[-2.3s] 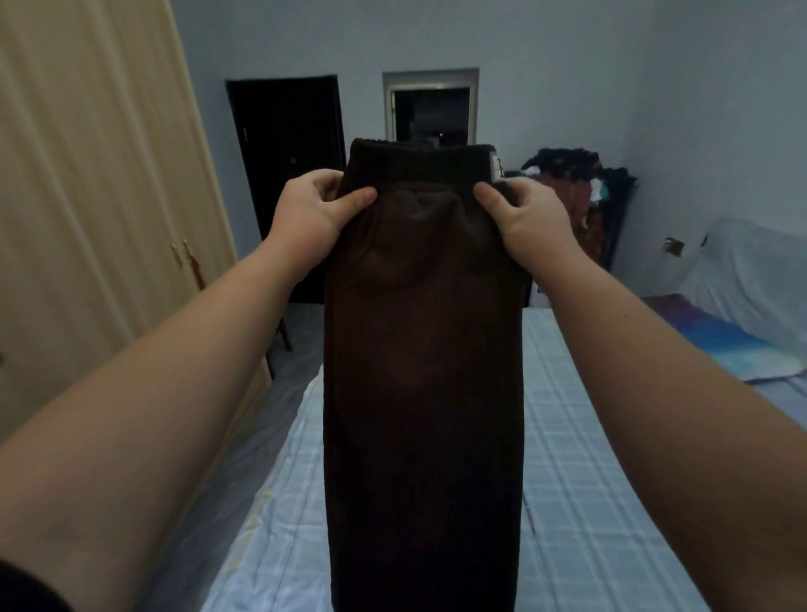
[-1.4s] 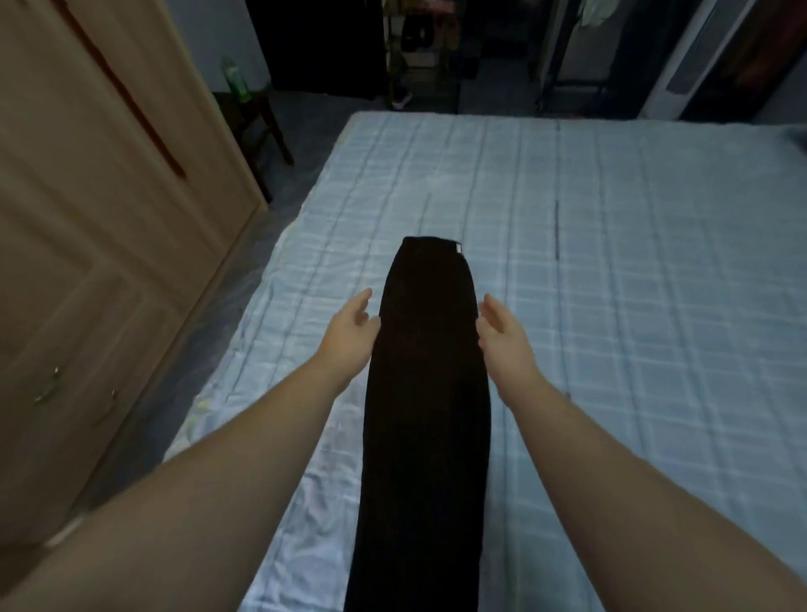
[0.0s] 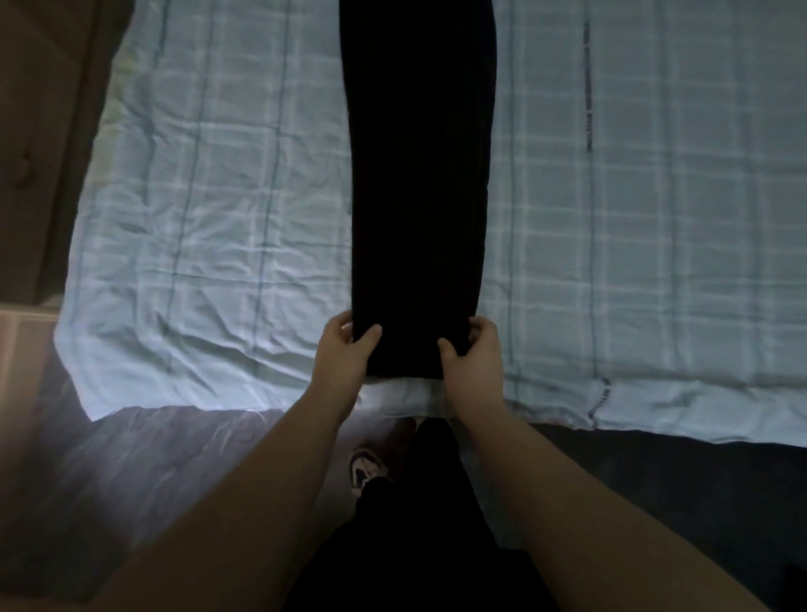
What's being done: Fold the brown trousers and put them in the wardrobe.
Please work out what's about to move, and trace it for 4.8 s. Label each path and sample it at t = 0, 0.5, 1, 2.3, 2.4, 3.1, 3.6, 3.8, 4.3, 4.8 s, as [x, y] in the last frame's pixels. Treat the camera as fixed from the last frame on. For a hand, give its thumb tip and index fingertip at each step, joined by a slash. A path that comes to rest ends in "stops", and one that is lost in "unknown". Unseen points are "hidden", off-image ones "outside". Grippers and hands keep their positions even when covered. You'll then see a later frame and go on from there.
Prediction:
brown trousers: [419, 164] [420, 161] [417, 157] [362, 80] outside hidden hidden outside [380, 25] [389, 83]
left hand: [379, 325]/[361, 307] [385, 318]/[381, 331] [368, 334]/[382, 339] [253, 384]/[293, 278] [209, 462]/[242, 251] unknown
right hand: [445, 338]/[467, 318] [474, 333]/[478, 333] [449, 357]/[455, 322] [514, 434]/[498, 330] [528, 402]/[545, 302] unknown

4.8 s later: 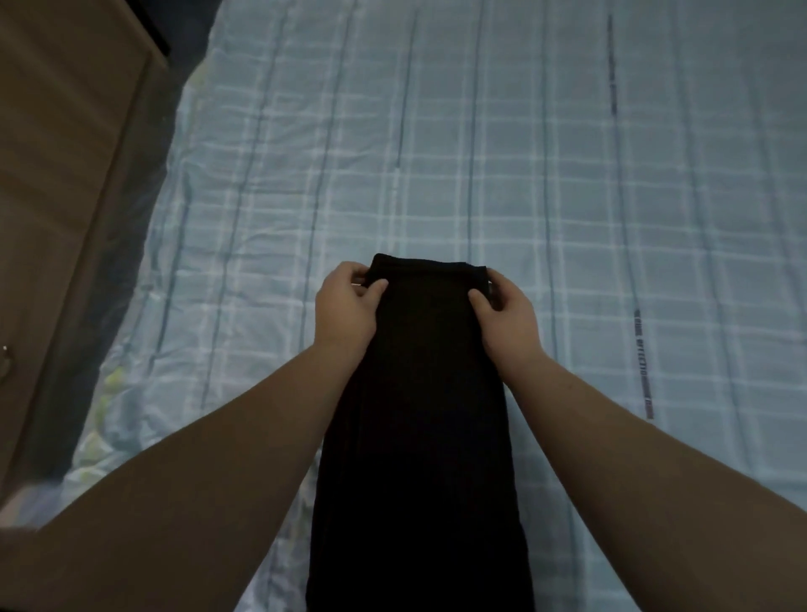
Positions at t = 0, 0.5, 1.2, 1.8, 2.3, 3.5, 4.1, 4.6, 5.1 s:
brown trousers: [424, 435] [423, 431] [429, 448] [418, 436] [419, 456] outside outside [435, 471] [425, 433]
left hand: [380, 278]/[367, 270] [415, 332]/[404, 287] [412, 406]/[398, 350] [411, 554]/[404, 495] [350, 605]/[318, 545] outside outside [398, 467]/[383, 405] [413, 424]/[407, 367]
right hand: [474, 290]/[484, 270] [436, 325]/[455, 281] [454, 430]/[472, 371] [448, 550]/[465, 488] [495, 602]/[530, 541] outside outside [480, 443]/[494, 383] [433, 421]/[449, 366]

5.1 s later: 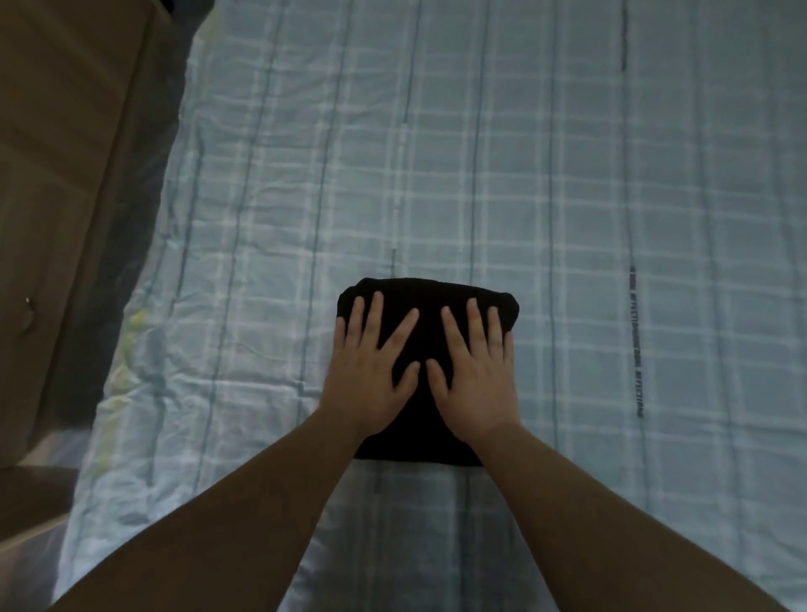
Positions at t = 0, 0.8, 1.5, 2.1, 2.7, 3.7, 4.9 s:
brown trousers: [426, 368] [424, 350] [419, 396] [424, 408] hidden hidden hidden
left hand: [415, 360]/[411, 308] [408, 339]/[410, 298] [362, 331]/[354, 340] [359, 328]/[368, 356] unknown
right hand: [433, 357]/[450, 309] [444, 336]/[450, 296] [480, 359]/[513, 326] [504, 344]/[480, 361] [411, 516]/[356, 481] unknown

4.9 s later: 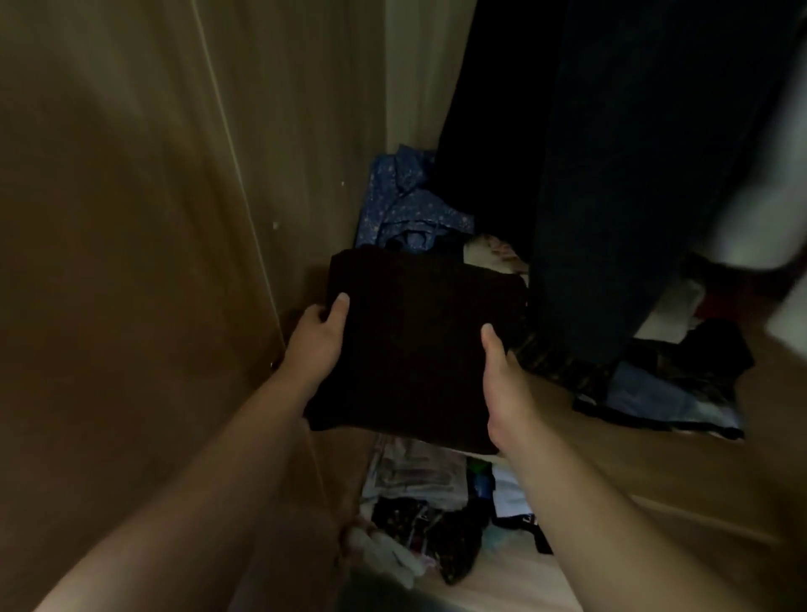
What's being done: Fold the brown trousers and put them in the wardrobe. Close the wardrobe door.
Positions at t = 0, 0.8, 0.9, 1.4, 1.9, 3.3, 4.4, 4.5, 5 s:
brown trousers: [414, 347] [404, 337] [400, 342] [394, 364] [406, 349] [396, 347] stops
right wooden wardrobe door: hidden hidden hidden hidden hidden hidden outside [795, 455] [773, 407]
left hand: [341, 287]/[338, 307] [393, 321]/[392, 288] [396, 319]/[394, 284] [387, 317]/[389, 299] [395, 316]/[393, 287] unknown
right hand: [482, 318]/[480, 333] [439, 309]/[455, 271] [411, 306]/[424, 279] [400, 321]/[416, 303] [428, 310]/[436, 286] unknown

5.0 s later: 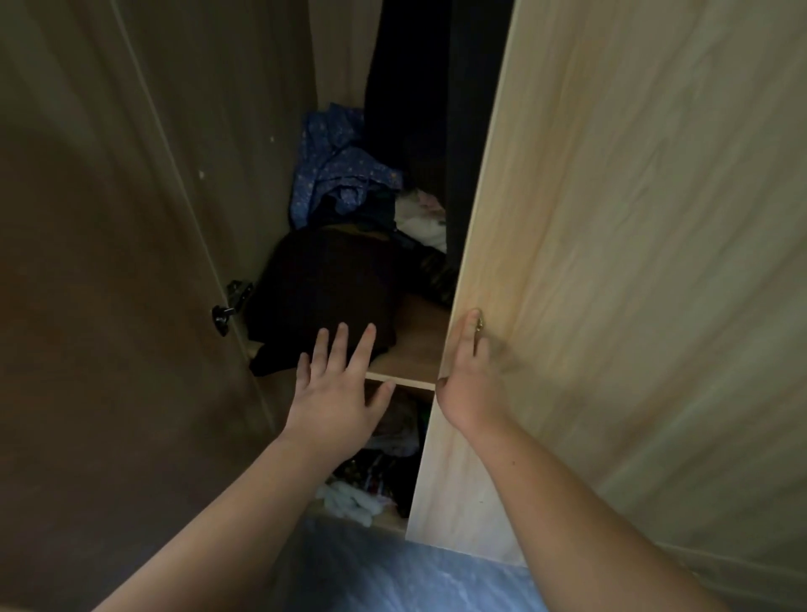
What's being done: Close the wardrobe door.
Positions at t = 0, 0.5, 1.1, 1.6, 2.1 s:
right wooden wardrobe door: [612, 303] [573, 361] stops
left wooden wardrobe door: [101, 315] [101, 315] [101, 315] [272, 251] [336, 238]
left hand: [390, 376]/[367, 319] [297, 515]/[255, 440] outside outside [427, 428]/[408, 358]
right hand: [442, 380]/[479, 309] [325, 504]/[334, 419] outside/[5, 564] outside/[178, 520] [447, 493]/[476, 419]

